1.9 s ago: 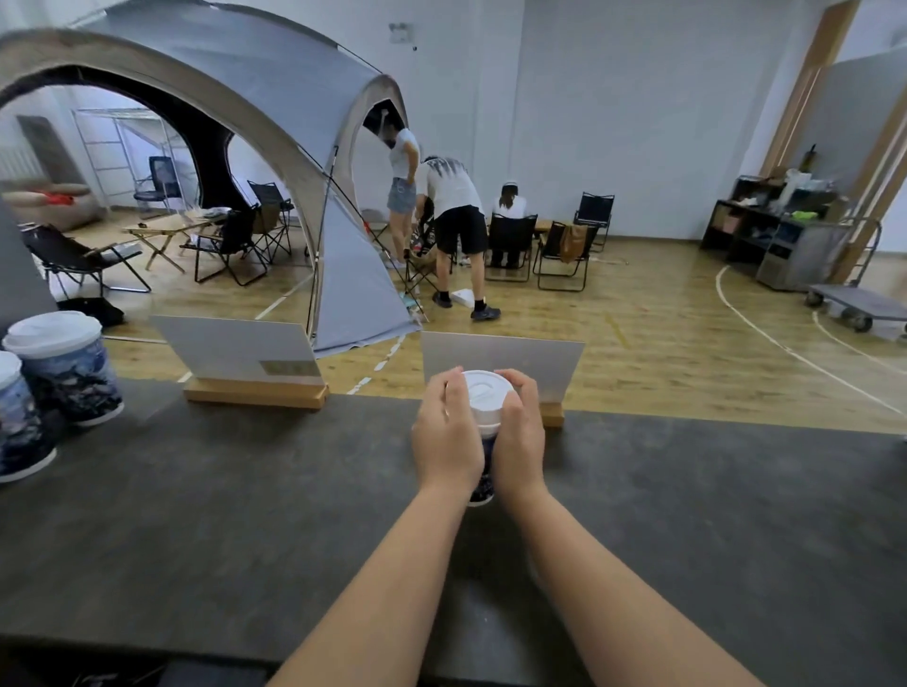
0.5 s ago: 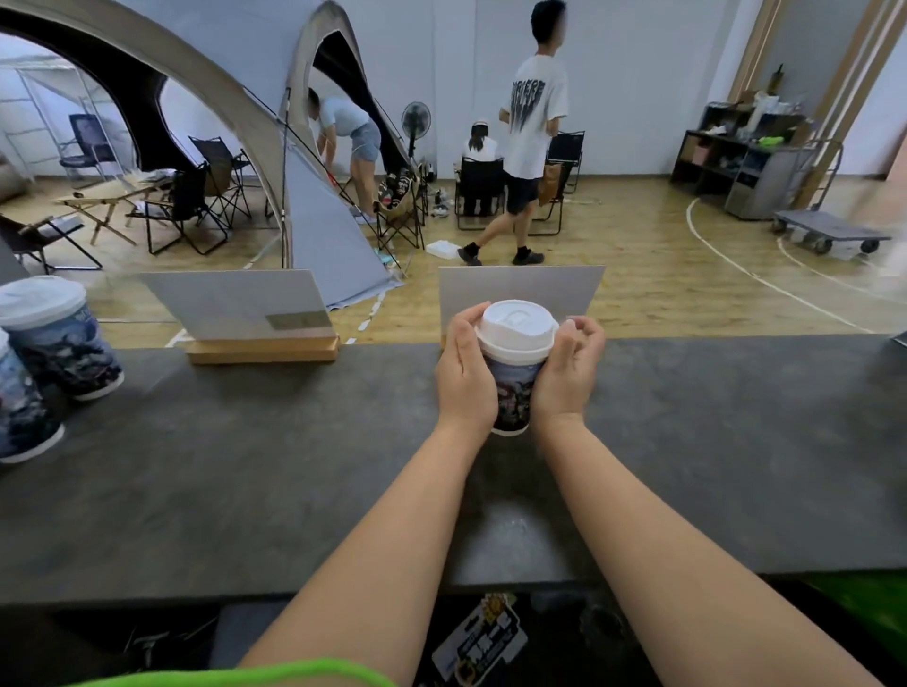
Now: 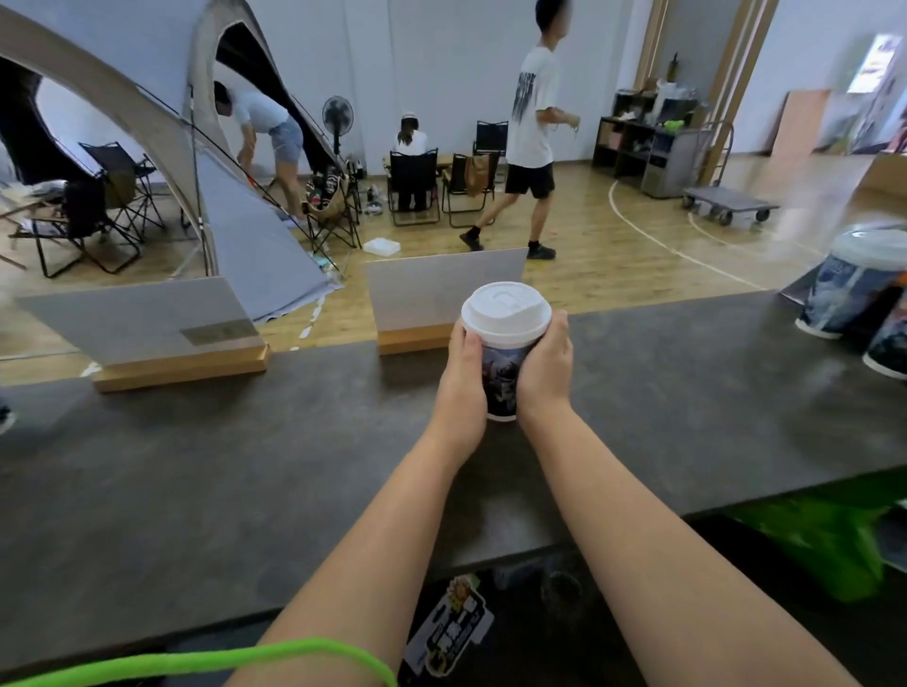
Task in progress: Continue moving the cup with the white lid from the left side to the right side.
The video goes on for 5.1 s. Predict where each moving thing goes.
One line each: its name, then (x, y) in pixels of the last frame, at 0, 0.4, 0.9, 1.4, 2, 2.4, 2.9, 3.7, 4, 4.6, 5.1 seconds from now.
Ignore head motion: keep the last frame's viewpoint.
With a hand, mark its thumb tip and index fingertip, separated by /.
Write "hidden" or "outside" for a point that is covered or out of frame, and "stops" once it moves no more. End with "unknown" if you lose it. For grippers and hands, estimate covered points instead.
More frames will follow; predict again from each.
blue printed cup with white lid: (503, 351) (643, 344) (764, 307) (750, 296) (748, 291) (751, 312) stops
blue printed cup with white lid: outside outside outside outside outside outside outside outside (142, 378) (447, 355) (452, 356)
left hand: (482, 327)/(485, 316) (673, 358)/(636, 304) (816, 317)/(771, 272) (802, 300)/(762, 262) (795, 298)/(740, 266) (611, 307)/(624, 298) (29, 469)/(77, 437) outside (55, 344)/(116, 346) (400, 327)/(404, 305) (409, 322)/(425, 304)
right hand: (553, 310)/(521, 305) (713, 308)/(684, 308) (852, 299)/(827, 281) (817, 290)/(804, 269) (822, 304)/(809, 292) (737, 338)/(721, 318) (311, 372)/(276, 375) outside (168, 340)/(158, 350) (479, 316)/(458, 299) (482, 314)/(463, 303)

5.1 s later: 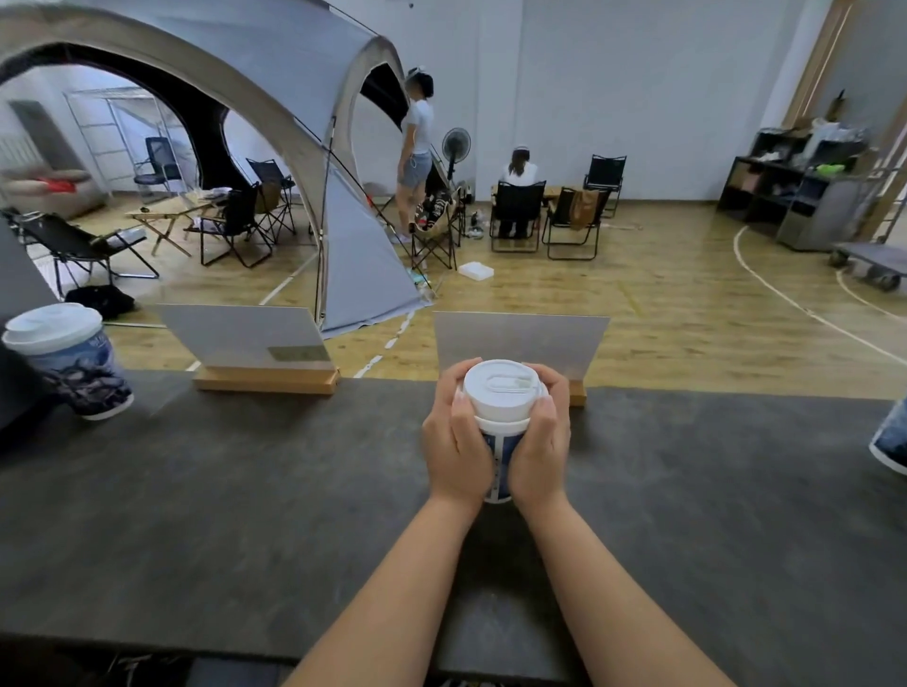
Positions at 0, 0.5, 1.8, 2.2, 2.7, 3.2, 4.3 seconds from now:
blue printed cup with white lid: (500, 428) (502, 417) (495, 416) (496, 428) (495, 437) (495, 413) (504, 453)
left hand: (460, 386)/(482, 367) (463, 389)/(482, 370) (457, 388)/(479, 373) (454, 389)/(475, 373) (451, 388)/(468, 360) (452, 396)/(477, 375) (457, 398)/(477, 386)
right hand: (540, 389)/(522, 372) (540, 392)/(523, 375) (538, 400)/(516, 375) (533, 392)/(510, 372) (533, 391)/(508, 370) (535, 394)/(508, 378) (531, 391)/(504, 378)

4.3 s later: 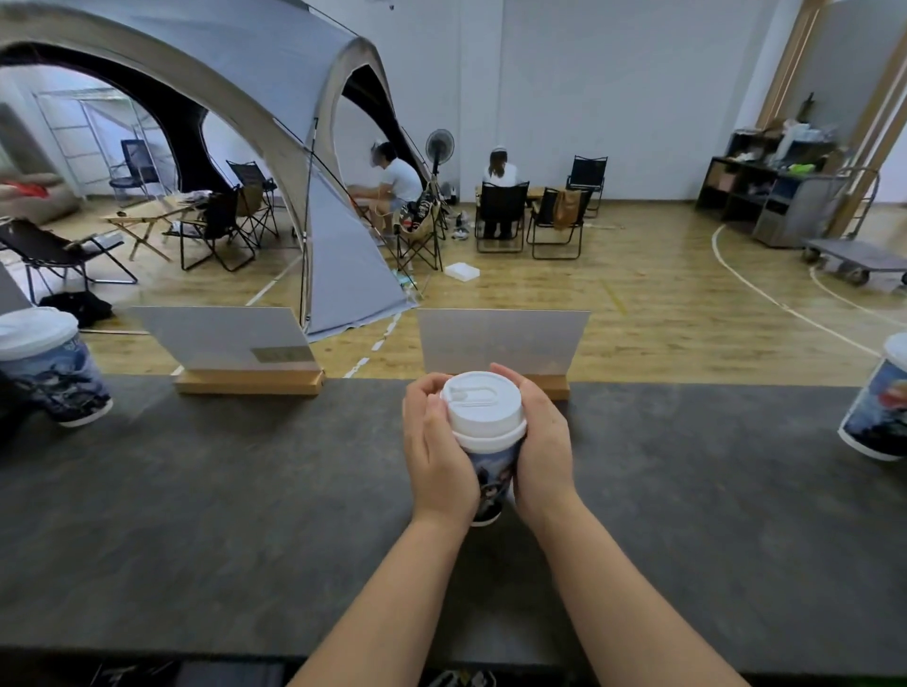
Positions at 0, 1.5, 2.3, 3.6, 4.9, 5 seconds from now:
blue printed cup with white lid: (486, 443) (485, 446) (488, 457) outside hidden hidden
left hand: (440, 392)/(460, 380) (474, 389)/(459, 360) (513, 481)/(505, 395) outside (208, 467)/(235, 456) (72, 471)/(105, 456)
right hand: (514, 385)/(487, 372) (565, 374)/(535, 376) (573, 416)/(551, 392) outside (435, 464)/(410, 466) (315, 437)/(284, 443)

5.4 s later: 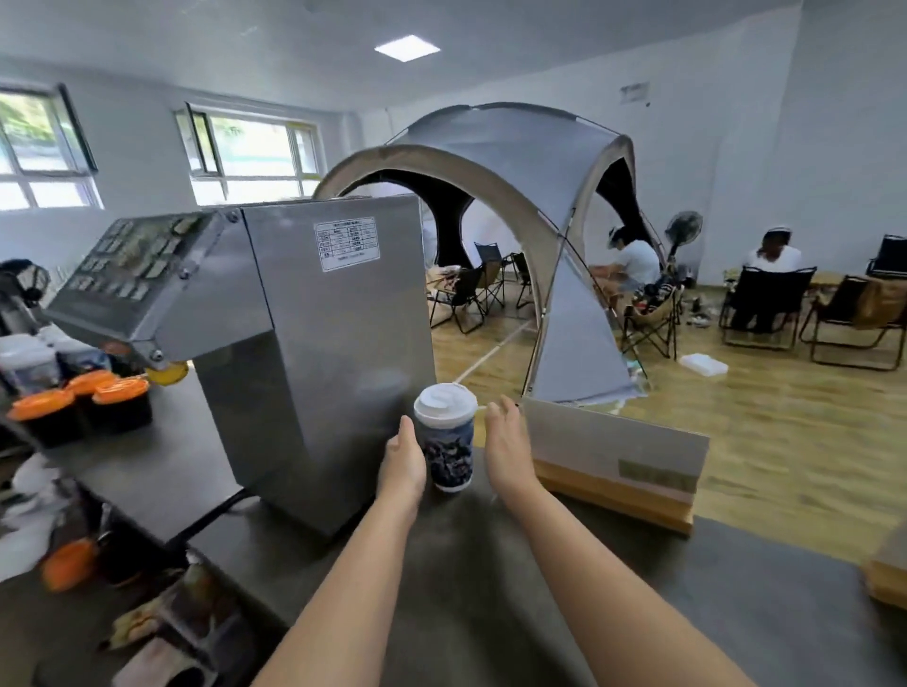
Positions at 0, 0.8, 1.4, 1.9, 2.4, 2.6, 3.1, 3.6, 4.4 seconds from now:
blue printed cup with white lid: (446, 438) (707, 563) outside outside outside outside outside outside outside
left hand: (404, 415)/(409, 431) (667, 525)/(684, 501) outside outside outside outside outside outside outside
right hand: (495, 405)/(499, 395) (799, 534)/(738, 498) outside outside outside outside outside outside outside

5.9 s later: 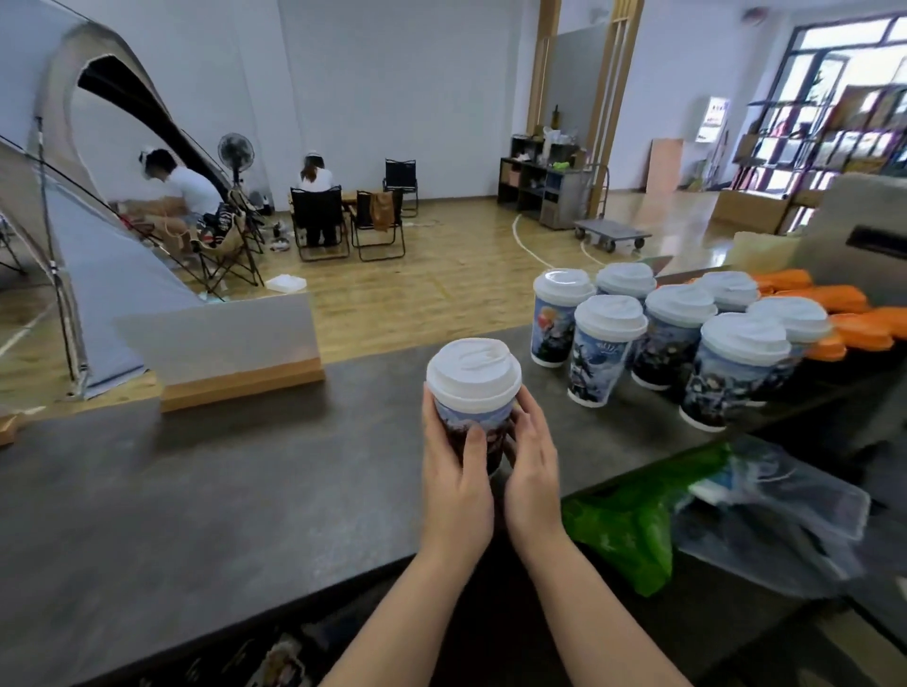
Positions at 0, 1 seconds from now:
blue printed cup with white lid: (475, 404) (670, 383)
left hand: (483, 419)/(435, 377) (679, 422)/(621, 364)
right hand: (518, 411)/(507, 380) (702, 393)/(689, 367)

